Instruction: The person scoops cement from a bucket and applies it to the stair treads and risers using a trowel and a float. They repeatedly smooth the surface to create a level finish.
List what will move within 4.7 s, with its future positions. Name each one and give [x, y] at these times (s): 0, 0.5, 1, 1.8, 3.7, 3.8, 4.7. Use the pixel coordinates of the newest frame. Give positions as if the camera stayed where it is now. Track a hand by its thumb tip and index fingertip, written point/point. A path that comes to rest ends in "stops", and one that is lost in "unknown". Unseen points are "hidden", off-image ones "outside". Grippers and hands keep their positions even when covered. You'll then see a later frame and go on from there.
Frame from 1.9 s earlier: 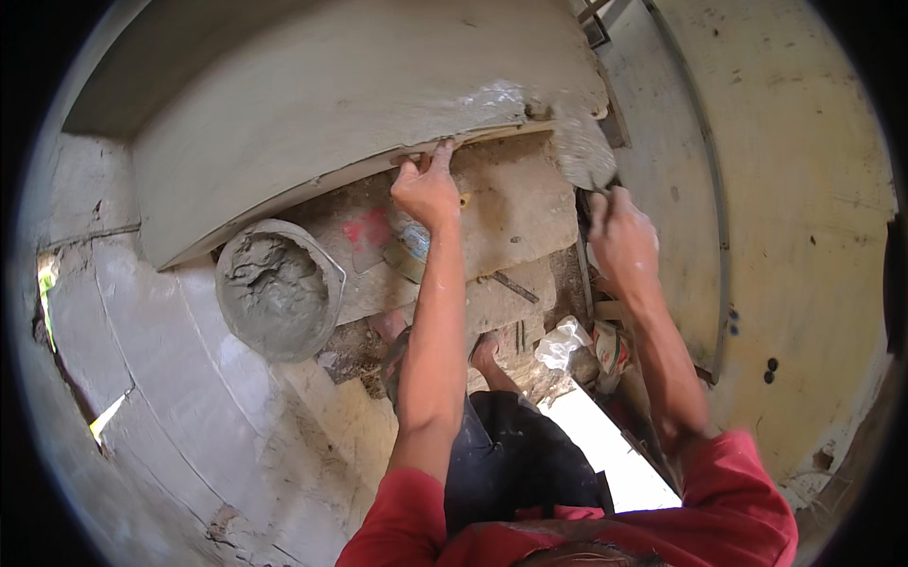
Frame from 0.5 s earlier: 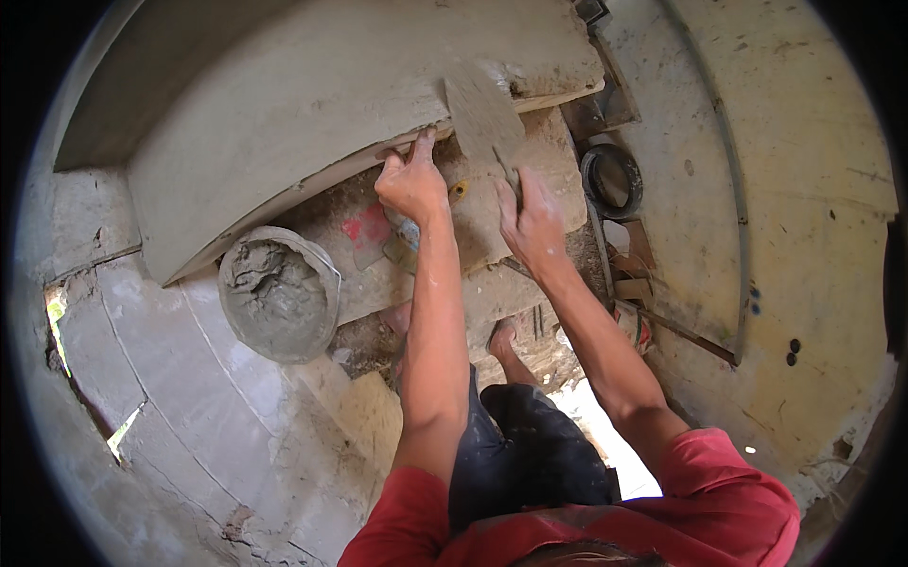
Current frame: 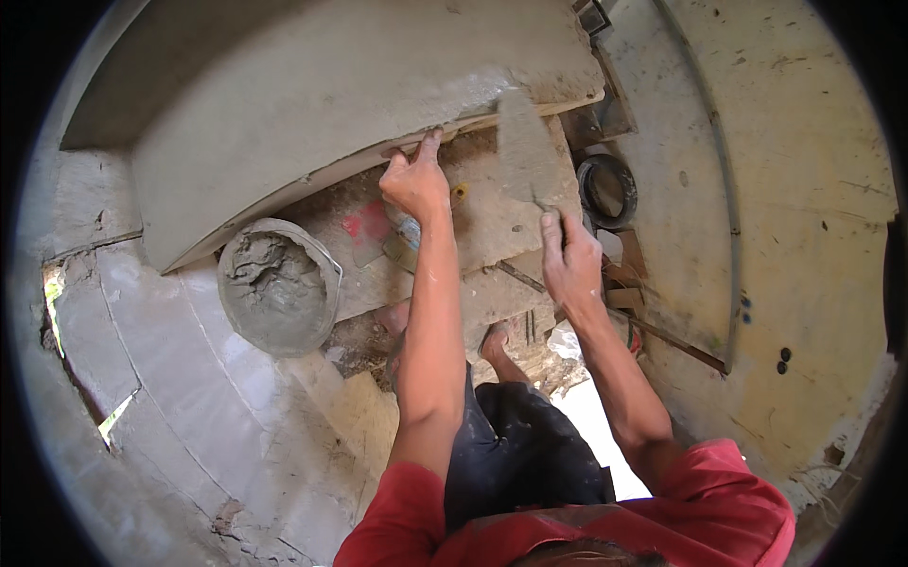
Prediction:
pointed steel trowel with wooden handle: [529, 159] [441, 161] [422, 168] [456, 128] [416, 172] [437, 170] [594, 133]
left hand: [433, 133]/[420, 181] [433, 131]/[429, 146] [423, 140]/[420, 148] [443, 157]/[439, 144] [413, 147]/[407, 138] [423, 144]/[415, 143] [439, 138]/[430, 175]
right hand: [551, 223]/[554, 220] [458, 204]/[472, 214] [486, 206]/[489, 177] [516, 119]/[491, 99] [436, 205]/[460, 220] [456, 196]/[479, 214] [601, 163]/[599, 188]

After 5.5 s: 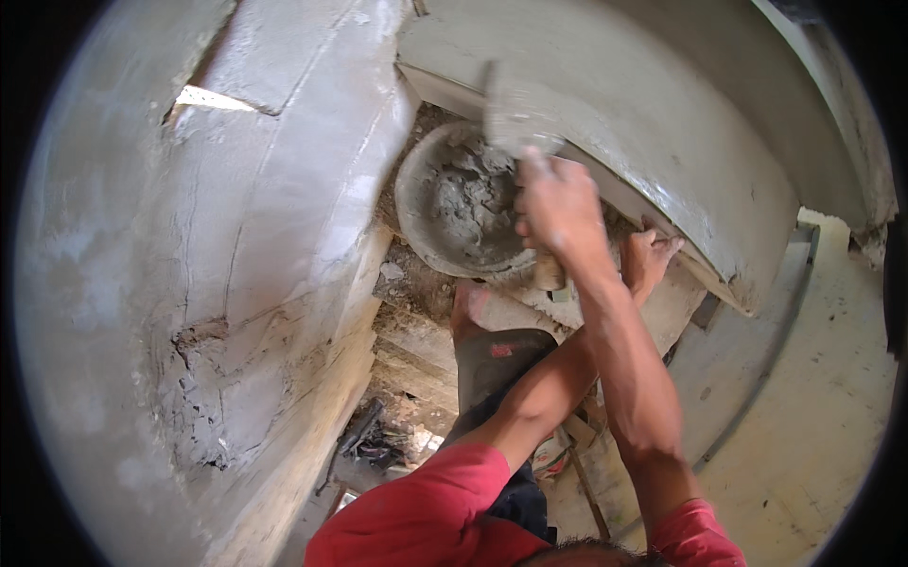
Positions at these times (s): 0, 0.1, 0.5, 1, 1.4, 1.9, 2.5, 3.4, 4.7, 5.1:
pointed steel trowel with wooden handle: [519, 120] [570, 121] [450, 178] [479, 225] stops
red-handled wide scraper: [564, 236] [564, 236] [564, 236] [564, 236] [564, 236] [564, 236] [585, 247] outside [436, 34] [644, 155]
left hand: [681, 238]/[652, 256] [681, 236]/[650, 254] [680, 238]/[655, 255] [669, 233]/[639, 215] [622, 242]/[609, 231] [551, 387]/[547, 368] [549, 357]/[543, 344] [588, 302]/[576, 283] [603, 183]/[555, 163] [602, 173]/[544, 146]
right hand: [532, 150]/[527, 190] [550, 141]/[538, 180] [449, 210]/[466, 238] [585, 321]/[591, 306] [613, 400]/[613, 390] [564, 267]/[574, 246] [573, 256]/[585, 248] outside [474, 20]/[444, 27] [667, 144]/[640, 139]

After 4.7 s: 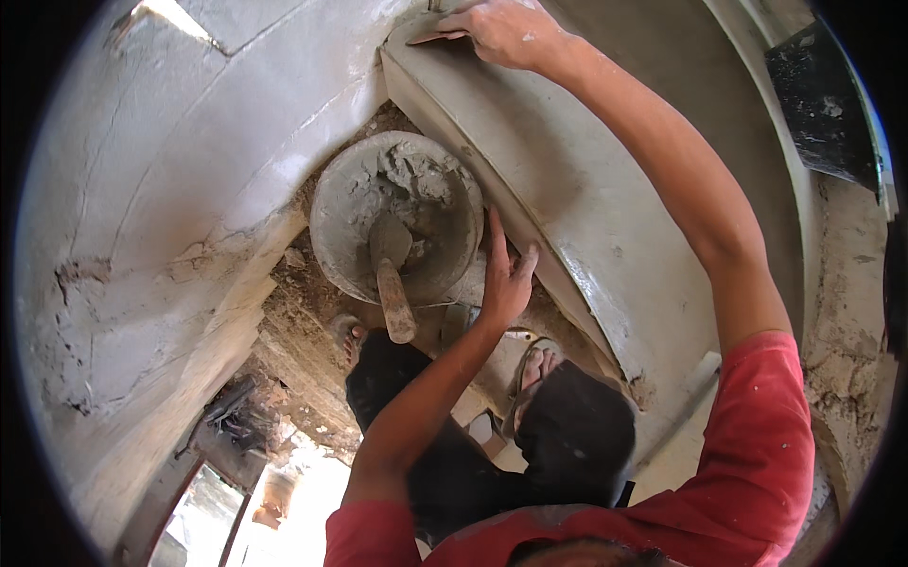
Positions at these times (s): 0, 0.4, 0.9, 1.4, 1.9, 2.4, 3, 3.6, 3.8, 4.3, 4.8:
red-handled wide scraper: [437, 34] [590, 238] [509, 111] [781, 242] [825, 147] hidden [434, 15] [448, 43] [535, 134] [413, 55] [546, 213]
left hand: [534, 248]/[494, 210] [538, 238]/[490, 189] [537, 234]/[478, 189] [526, 231]/[478, 187] [527, 228]/[480, 183] [533, 230]/[481, 180] [533, 228]/[484, 189] [533, 229]/[484, 186] stops
right hand: [482, 36]/[448, 31] [619, 235]/[592, 220] [547, 115]/[510, 111] [803, 279]/[798, 252] [842, 112]/[839, 110] [786, 27]/outside [473, 22]/[452, 17] [485, 48]/[460, 40] [558, 122]/[532, 116] [439, 54]/[405, 52] [572, 217]/[549, 199]

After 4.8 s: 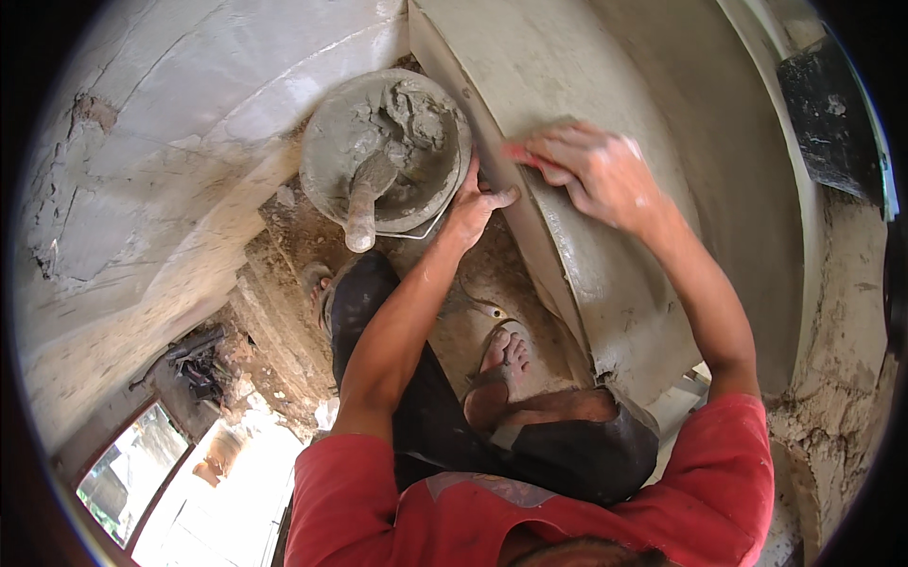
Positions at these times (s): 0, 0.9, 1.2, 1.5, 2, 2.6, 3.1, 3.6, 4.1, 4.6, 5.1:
red-handled wide scraper: [531, 152] [500, 73] [490, 51] [559, 204] [612, 352] [560, 312] [550, 172] [607, 358] [571, 279] [586, 218] [593, 312]
left hand: [519, 194]/[483, 143] [518, 194]/[474, 146] [516, 193]/[479, 140] [509, 191]/[472, 138] [502, 186]/[467, 135] [505, 184]/[469, 133] [502, 184]/[466, 130] [500, 182]/[463, 129] [509, 183]/[466, 144] [538, 242]/[482, 146] [538, 247]/[481, 150]
right hand: [559, 167]/[537, 144] outside [517, 63]/[494, 56] [574, 223]/[564, 202] [622, 376]/[619, 342] [544, 350]/[555, 313] [577, 192]/[558, 174] [618, 395]/[611, 358] [576, 331]/[589, 285] [597, 249]/[593, 218] [603, 355]/[605, 318]

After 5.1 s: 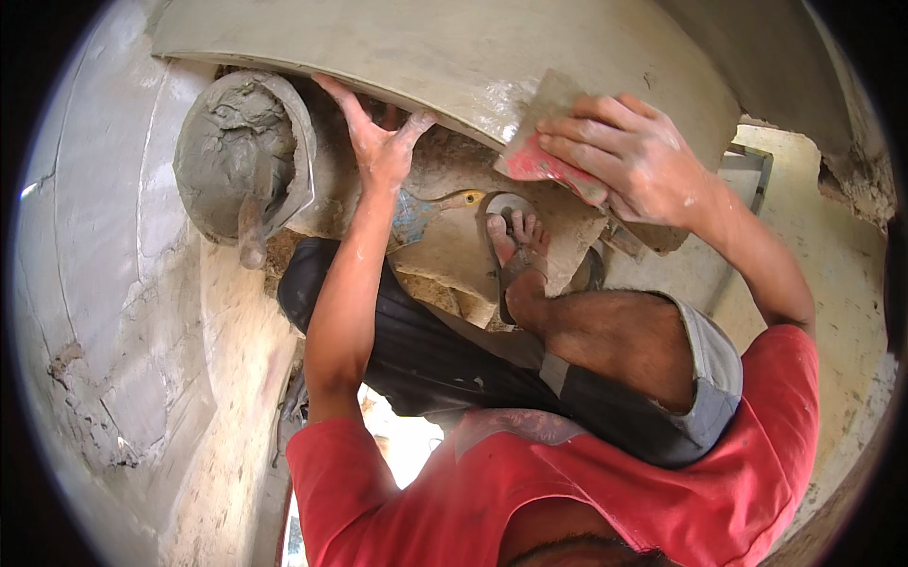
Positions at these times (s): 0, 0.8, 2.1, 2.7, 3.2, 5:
red-handled wide scraper: [543, 142] [610, 178] outside outside [228, 25] [548, 153]
right hand: [593, 186]/[561, 141] [645, 197]/[626, 150] outside outside [234, 20]/[237, 21] [594, 202]/[562, 158]

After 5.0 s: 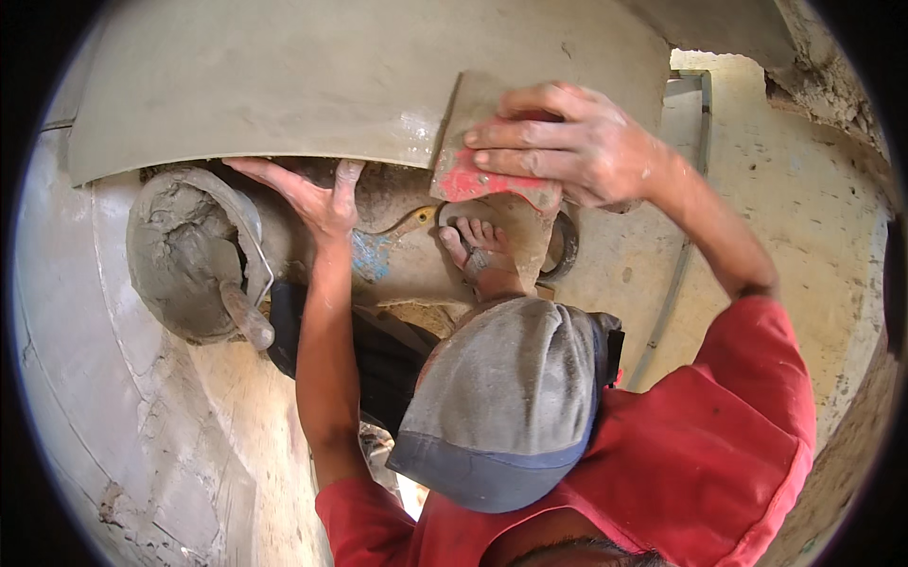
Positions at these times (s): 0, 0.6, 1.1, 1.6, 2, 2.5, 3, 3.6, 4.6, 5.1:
gray cement bucket: [197, 254] [197, 254] [197, 254] [197, 254] [197, 254] [197, 254] [197, 254] [197, 254] [307, 249] [305, 248]
red-handled wide scraper: [482, 153] [549, 157] [473, 141] [644, 186] [616, 239] [668, 417] [631, 465] [535, 39] stops
left hand: [365, 157]/[229, 156] [356, 154]/[219, 157] [358, 152]/[223, 153] [360, 158]/[231, 158] [374, 160]/[244, 154] [376, 160]/[256, 164] [377, 165]/[260, 158] [366, 162]/[250, 149] [350, 173]/[255, 166] [346, 166]/[240, 166]
right hand: [542, 189]/[497, 158] [582, 206]/[567, 172] [540, 176]/[498, 146] [672, 234]/[650, 188] [653, 281]/[637, 236] [668, 421]/[664, 403] [631, 464]/[629, 449] [537, 177]/[539, 168] [401, 247]/[399, 238] [397, 240]/[394, 230]

